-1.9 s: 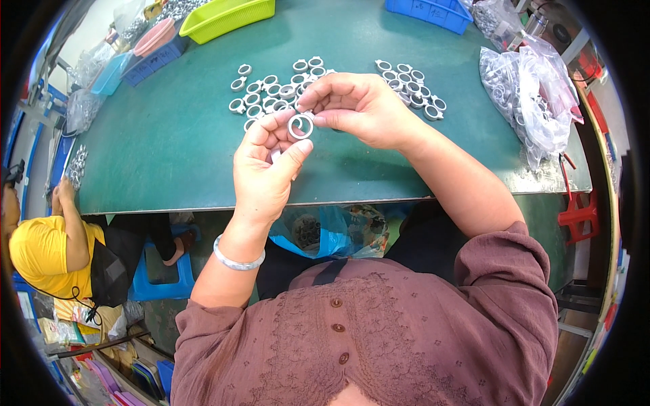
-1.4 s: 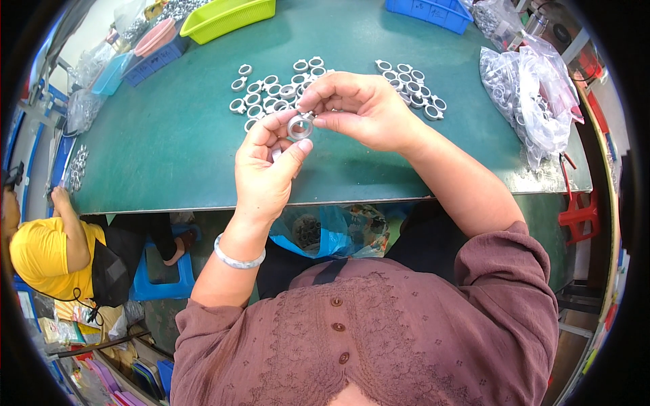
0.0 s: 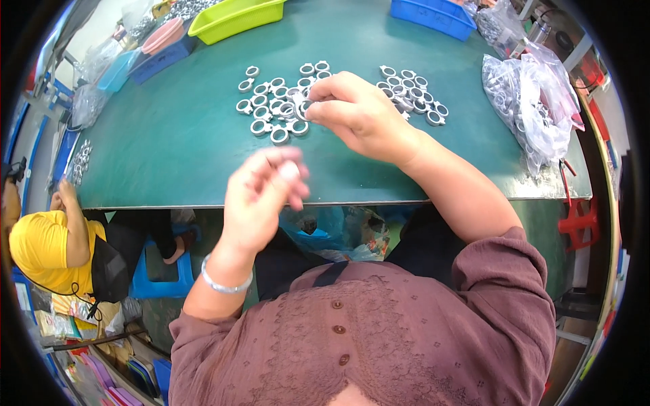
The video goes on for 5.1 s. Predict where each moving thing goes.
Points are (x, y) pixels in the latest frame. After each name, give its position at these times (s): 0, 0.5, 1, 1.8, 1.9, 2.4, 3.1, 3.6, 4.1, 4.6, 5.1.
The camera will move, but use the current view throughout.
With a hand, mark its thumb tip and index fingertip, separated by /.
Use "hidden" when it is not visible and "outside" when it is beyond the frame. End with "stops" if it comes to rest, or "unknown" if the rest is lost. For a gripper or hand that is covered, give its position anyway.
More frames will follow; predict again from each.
silver metal ring clamp: (306, 110) (302, 118) (304, 121) (295, 122) (296, 122) (298, 125) (299, 125) (304, 129) stops
left hand: (289, 168)/(300, 154) (299, 125)/(308, 112) (305, 134)/(306, 109) (307, 136)/(292, 108) (308, 136)/(291, 109) (311, 139)/(295, 110) (312, 141)/(296, 113) (314, 145)/(304, 123) (314, 143)/(306, 123) (309, 135)/(304, 125) (320, 138)/(308, 122)

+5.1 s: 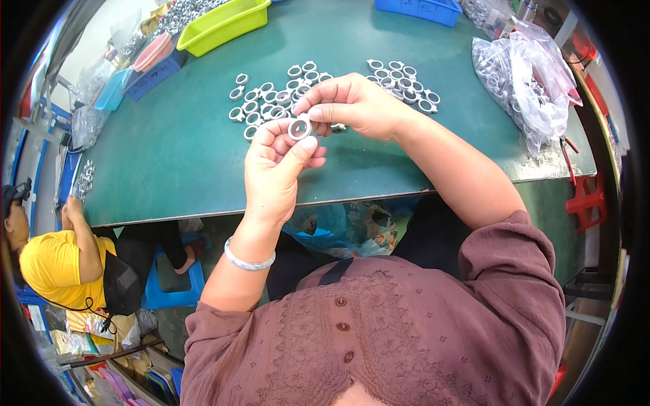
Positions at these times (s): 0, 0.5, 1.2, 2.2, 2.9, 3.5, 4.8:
silver metal ring clamp: (299, 129) (304, 126) (307, 127) (304, 137) (311, 223) hidden hidden
silver metal ring clamp: (332, 119) (332, 119) (332, 119) (332, 119) (332, 119) (336, 123) (304, 137)
left hand: (311, 138)/(298, 124) (318, 136)/(301, 122) (320, 138)/(301, 123) (311, 148)/(278, 114) (310, 232)/(311, 214) (301, 213)/(292, 193) (315, 146)/(300, 125)
right hand: (312, 115)/(297, 115) (312, 112)/(297, 113) (312, 115)/(298, 117) (318, 124)/(303, 119) (344, 117)/(333, 108) (356, 118)/(344, 120) (318, 133)/(308, 127)

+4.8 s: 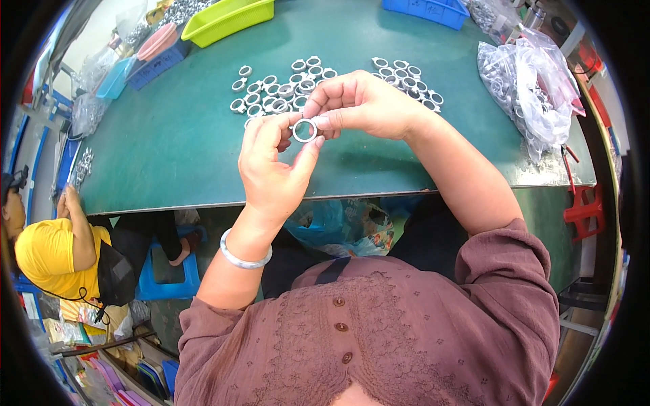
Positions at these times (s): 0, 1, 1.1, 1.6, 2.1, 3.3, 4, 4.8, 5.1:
silver metal ring clamp: (305, 130) (305, 126) (304, 128) (305, 131) (290, 128) hidden (287, 150) (281, 149) (279, 149)
silver metal ring clamp: hidden hidden hidden hidden (354, 108) (319, 129) (306, 125) (303, 120) (302, 120)
left hand: (315, 140)/(301, 118) (306, 135)/(295, 113) (307, 134)/(291, 111) (316, 146)/(282, 106) (290, 131)/(290, 112) (326, 138)/(315, 108) (317, 133)/(308, 107) stops
right hand: (319, 127)/(309, 121) (322, 126)/(312, 118) (322, 128)/(312, 120) (322, 126)/(302, 108) (353, 93)/(346, 87) (322, 124)/(314, 124) (321, 133)/(301, 115) (321, 116)/(309, 110) (319, 115)/(308, 112)

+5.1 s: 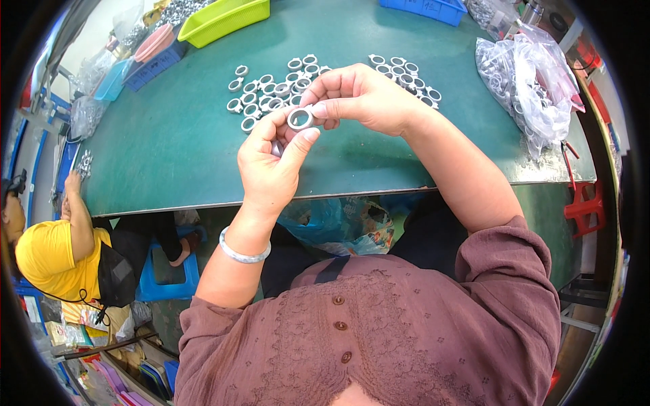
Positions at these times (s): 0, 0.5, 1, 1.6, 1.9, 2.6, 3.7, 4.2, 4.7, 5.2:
silver metal ring clamp: (276, 148) (275, 226) hidden hidden hidden hidden hidden hidden hidden hidden
silver metal ring clamp: (300, 119) (304, 101) (387, 108) (448, 132) (463, 131) (567, 79) hidden hidden hidden hidden
silver metal ring clamp: hidden hidden hidden hidden hidden hidden (344, 98) (330, 113) (337, 115) (337, 117)
left hand: (315, 133)/(303, 109) (303, 222)/(302, 211) (296, 187)/(292, 172) (298, 191)/(297, 176) (310, 207)/(313, 188) (291, 203)/(290, 195) (317, 107)/(327, 105) (313, 109)/(330, 109) (319, 114)/(336, 109) (332, 129)/(325, 104)
right hand: (316, 114)/(305, 110) (321, 97)/(305, 89) (408, 111)/(395, 94) (466, 136)/(455, 121) (485, 137)/(469, 124) (569, 80)/(575, 79) (354, 110)/(343, 89) (352, 115)/(333, 90) (356, 106)/(337, 95) (350, 122)/(340, 107)

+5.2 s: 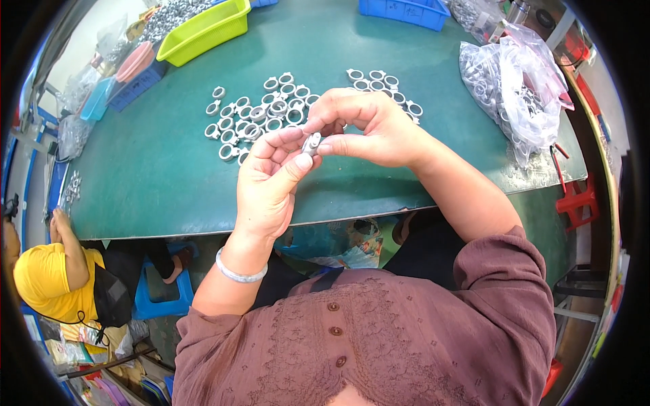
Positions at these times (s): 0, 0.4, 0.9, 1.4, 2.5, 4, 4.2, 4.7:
silver metal ring clamp: (311, 145) (305, 142) (299, 143) (304, 142) (301, 152) (283, 173) (283, 175) hidden
silver metal ring clamp: hidden hidden hidden hidden (337, 122) (305, 142) stops
left hand: (306, 158)/(299, 131) (307, 158)/(289, 131) (307, 159)/(281, 129) (315, 164)/(295, 128) (312, 167)/(284, 127) (316, 153)/(298, 128) stops
right hand: (323, 151)/(312, 135) (323, 150)/(313, 133) (324, 149)/(313, 134) (325, 142)/(313, 132) (339, 110)/(330, 98) (324, 142)/(314, 132) (324, 135)/(311, 126) (325, 137)/(312, 126)

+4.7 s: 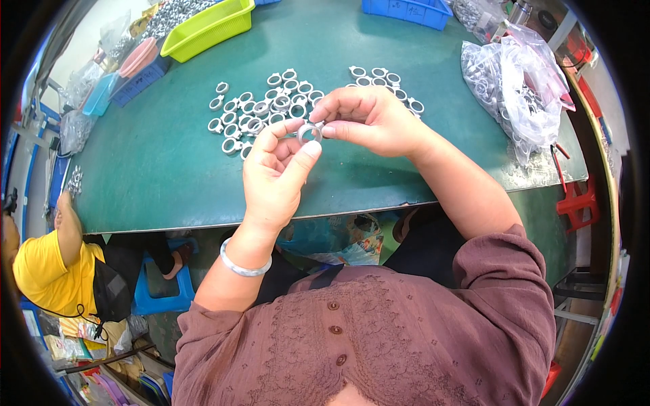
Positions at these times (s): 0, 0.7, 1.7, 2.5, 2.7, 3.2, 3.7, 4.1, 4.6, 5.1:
silver metal ring clamp: (310, 133) (308, 133) (312, 137) (310, 141) (292, 171) hidden hidden hidden hidden hidden
silver metal ring clamp: hidden hidden hidden hidden (320, 104) (327, 108) (323, 97) (314, 117) (309, 126) (309, 128)
left hand: (314, 144)/(303, 123) (311, 145)/(293, 120) (315, 157)/(293, 111) (312, 163)/(295, 118) (288, 183)/(288, 149) (285, 228)/(283, 212) (299, 235)/(298, 218) (299, 152)/(289, 108) (318, 142)/(310, 112) (310, 139)/(309, 120)
right hand: (328, 131)/(315, 120) (329, 134)/(311, 114) (332, 136)/(306, 115) (329, 136)/(306, 117) (336, 101)/(325, 90) (347, 111)/(329, 106) (329, 108)/(325, 102) (327, 128)/(317, 118) (321, 129)/(319, 137) (323, 126)/(318, 125)

